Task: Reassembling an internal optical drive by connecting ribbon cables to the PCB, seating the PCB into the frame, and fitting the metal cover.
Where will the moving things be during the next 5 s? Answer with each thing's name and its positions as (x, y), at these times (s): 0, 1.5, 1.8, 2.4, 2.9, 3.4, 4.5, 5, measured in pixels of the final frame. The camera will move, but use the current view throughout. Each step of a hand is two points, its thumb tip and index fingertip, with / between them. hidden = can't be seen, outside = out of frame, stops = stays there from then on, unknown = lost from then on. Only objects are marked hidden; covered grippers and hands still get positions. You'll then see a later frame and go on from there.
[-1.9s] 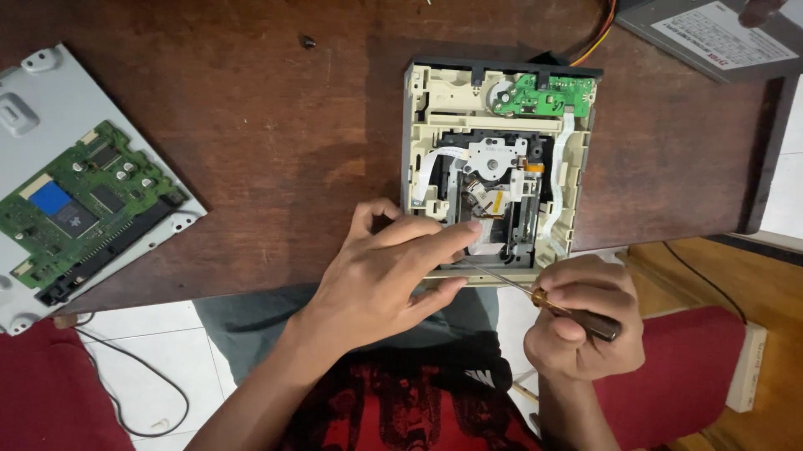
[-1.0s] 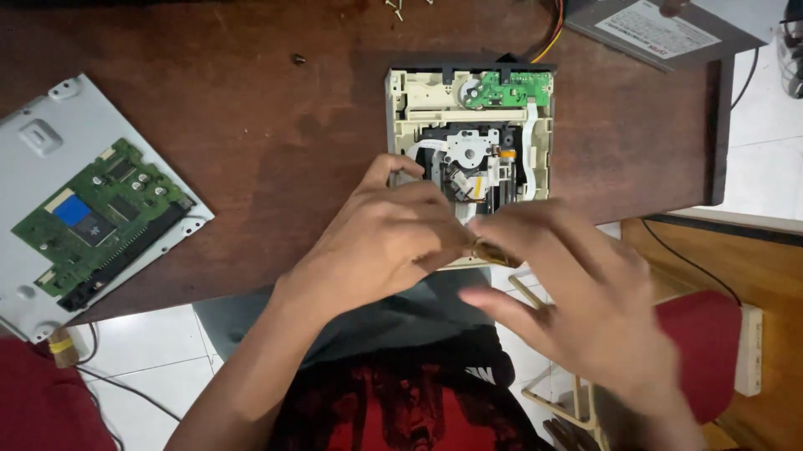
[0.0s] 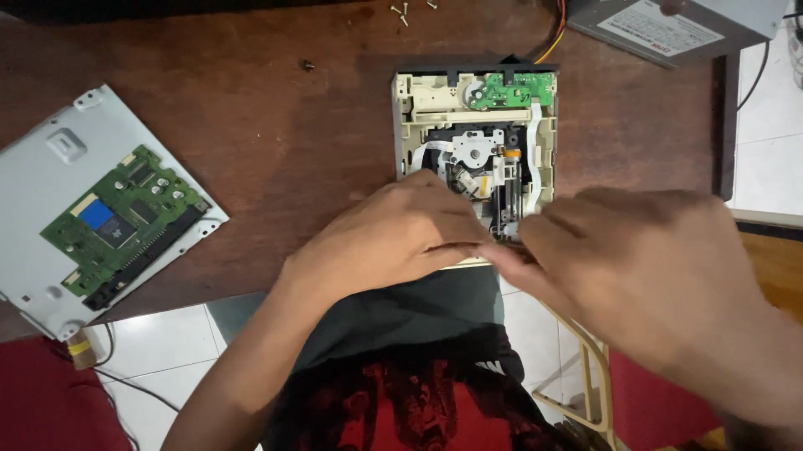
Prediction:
amber-handled screwdriver: (517, 252) (492, 257) (507, 254) (505, 252) (504, 253) (649, 263) (540, 189) (550, 184)
small black screw: (307, 64) (307, 64) (307, 64) (307, 64) (307, 64) (307, 64) (302, 70) (331, 148)
left hand: (478, 256)/(480, 247) (481, 234)/(462, 256) (480, 250)/(489, 244) (476, 245)/(456, 262) (478, 246)/(477, 261) (422, 224)/(438, 240) (284, 81)/(309, 65) (313, 68)/(317, 69)
right hand: (490, 257)/(585, 278) (451, 262)/(555, 284) (504, 280)/(552, 266) (508, 278)/(531, 258) (524, 279)/(527, 271) (725, 274)/(705, 259) (585, 188)/(544, 200) (598, 182)/(556, 196)

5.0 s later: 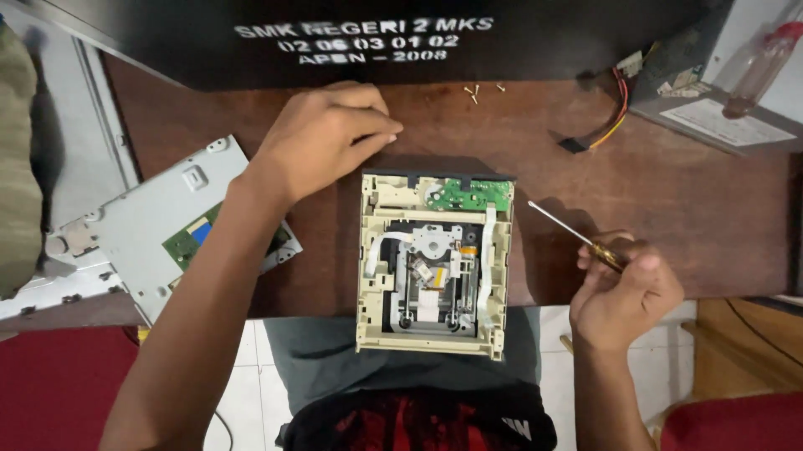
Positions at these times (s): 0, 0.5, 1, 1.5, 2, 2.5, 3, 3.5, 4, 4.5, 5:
amber-handled screwdriver: (600, 253) (574, 225) (575, 210) (575, 210) (575, 210) (575, 210) (575, 210) (575, 210) (580, 214) (642, 238) (568, 360)
small black screw: (401, 204) (424, 298) (456, 433) hidden hidden hidden hidden hidden hidden hidden hidden
left hand: (393, 133)/(396, 133) (479, 365)/(472, 345) (457, 449)/(458, 415) outside/(454, 435) (444, 376)/(422, 331) (436, 366)/(421, 315) (437, 368)/(422, 318) (454, 387)/(440, 324) (453, 388)/(458, 334) (454, 382)/(454, 332) (457, 373)/(460, 330)
right hand: (649, 260)/(604, 265) (583, 234)/(603, 233) (554, 365)/(578, 346) outside/(442, 450) (463, 334)/(457, 325) (450, 333)/(457, 334) (469, 333)/(462, 328) (465, 324)/(447, 285) (589, 217)/(605, 183) (641, 248)/(649, 244) (601, 390)/(588, 351)

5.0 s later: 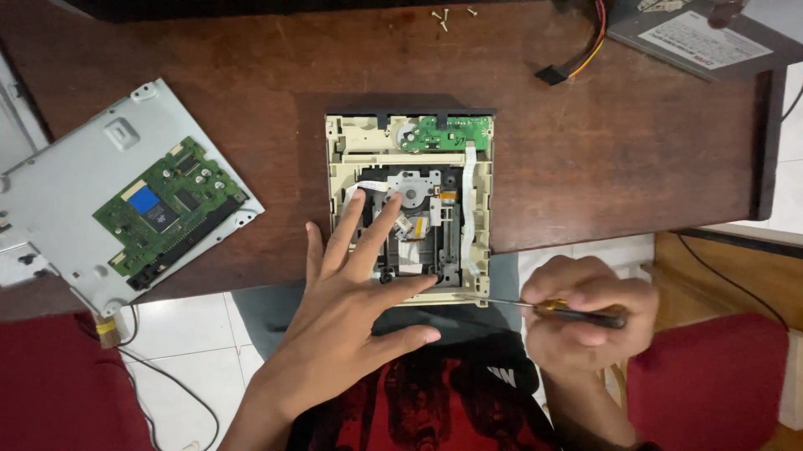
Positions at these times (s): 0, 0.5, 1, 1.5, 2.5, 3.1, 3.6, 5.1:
amber-handled screwdriver: (555, 308) (506, 300) (474, 305) (464, 308) (468, 311) (467, 312) (459, 311) (461, 290)
left hand: (440, 334)/(440, 289) (438, 335)/(438, 288) (426, 325)/(428, 288) (452, 292)/(444, 299) (465, 309)/(451, 298) (454, 301)/(448, 301) (450, 290)/(444, 299) (444, 290)/(409, 295)
right hand: (596, 334)/(578, 296) (512, 316)/(509, 290) (439, 322)/(453, 289) (429, 352)/(445, 283) (433, 301)/(533, 334) (446, 326)/(509, 313) (537, 322)/(523, 356) (440, 307)/(533, 300)

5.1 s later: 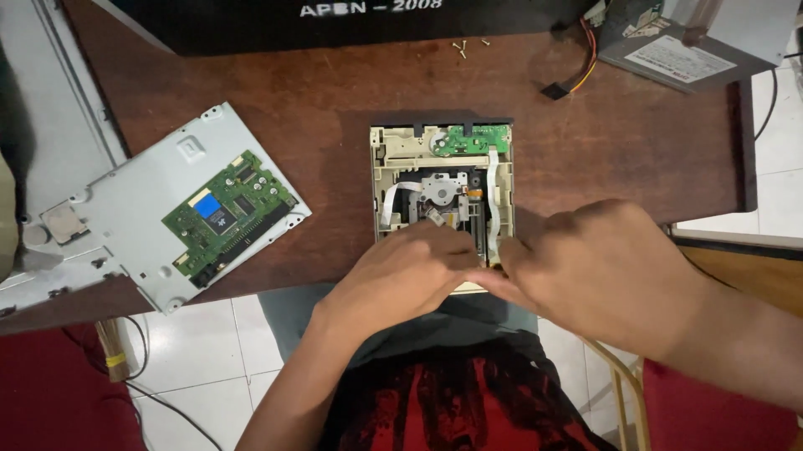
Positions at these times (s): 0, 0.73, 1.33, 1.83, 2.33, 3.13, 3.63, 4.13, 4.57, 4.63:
amber-handled screwdriver: (497, 267) (499, 281) (661, 200) (597, 148) (591, 139) stops
green circuit board with blue pad: (228, 218) (228, 218) (228, 218) (228, 213) (211, 228) (429, 211) (316, 241) (289, 262) (295, 237) (297, 245)
left hand: (479, 272)/(447, 279) (478, 276)/(460, 281) (469, 295)/(459, 280) (261, 259)/(184, 200) (249, 267)/(188, 197) (451, 255)/(431, 221) (316, 247)/(323, 225) (273, 244)/(293, 243) (290, 230)/(302, 212) (287, 230)/(304, 217)
right hand: (477, 286)/(560, 275) (468, 301)/(532, 284) (659, 200)/(663, 188) (590, 177)/(584, 161) (596, 188)/(585, 178) (566, 254)/(556, 209) (583, 218)/(550, 193) (441, 296)/(442, 272) (447, 281)/(448, 285) (450, 281)/(450, 283)

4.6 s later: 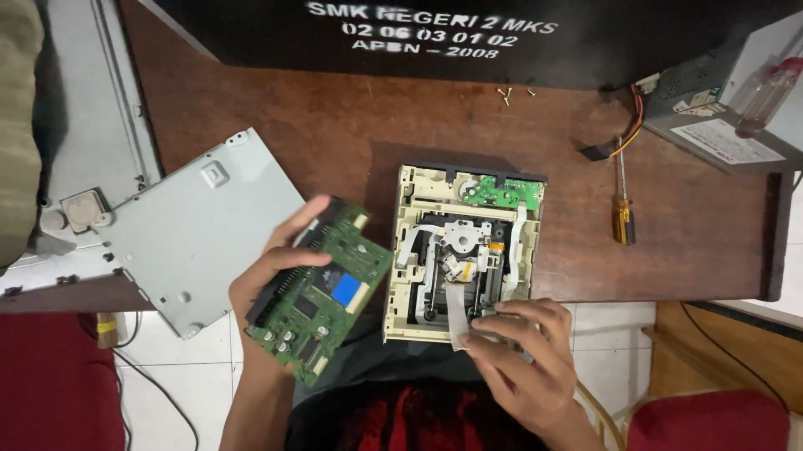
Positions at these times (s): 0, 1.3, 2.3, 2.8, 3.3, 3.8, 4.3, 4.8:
green circuit board with blue pad: (320, 291) (403, 266) (476, 254) stops
long white ribbon cable: (516, 251) (516, 251) (532, 263) (536, 263) (542, 263) (544, 262) (547, 263) (554, 266)
left hand: (312, 274)/(330, 261) (396, 276)/(389, 259) (455, 250)/(456, 222) (466, 260)/(467, 232) (467, 261)/(468, 238) (465, 260)/(468, 242) stops
right hand: (463, 337)/(464, 341) (537, 323)/(529, 293) (537, 259)/(532, 268) (535, 257)/(533, 268) (538, 256)/(533, 274) (533, 252)/(530, 267) (535, 248)/(531, 265) (536, 250)/(536, 274)

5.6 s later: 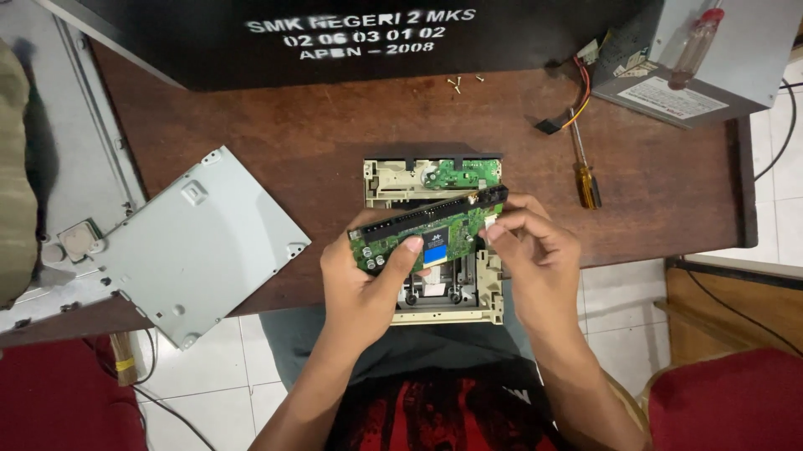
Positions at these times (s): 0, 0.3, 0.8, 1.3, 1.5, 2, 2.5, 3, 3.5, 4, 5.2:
green circuit board with blue pad: (427, 233) (427, 232) (427, 232) (431, 234) (431, 234) (428, 226) (457, 201) (469, 195) (476, 178) (469, 180) (463, 183)
long white ribbon cable: (491, 224) (490, 227) (491, 225) (494, 225) (495, 226) (496, 247) stops
short white ribbon cable with blue tip: hidden hidden hidden hidden hidden hidden hidden hidden (387, 258) (400, 252) (413, 232)
left hand: (413, 237)/(415, 223) (408, 236)/(410, 222) (412, 238)/(413, 223) (418, 240)/(415, 225) (419, 240)/(415, 225) (404, 227)/(414, 208) (424, 208)/(437, 195) (440, 188)/(433, 208) (426, 179)/(448, 166) (431, 177)/(451, 159) (428, 185)/(443, 170)
right hand: (492, 228)/(489, 239) (488, 227)/(487, 240) (489, 222)/(484, 234) (489, 225)/(483, 242) (490, 225)/(484, 240) (538, 230)/(526, 212) (414, 274)/(401, 254) (417, 227)/(411, 243) (387, 248)/(380, 250) (400, 252)/(395, 249) (415, 234)/(409, 239)

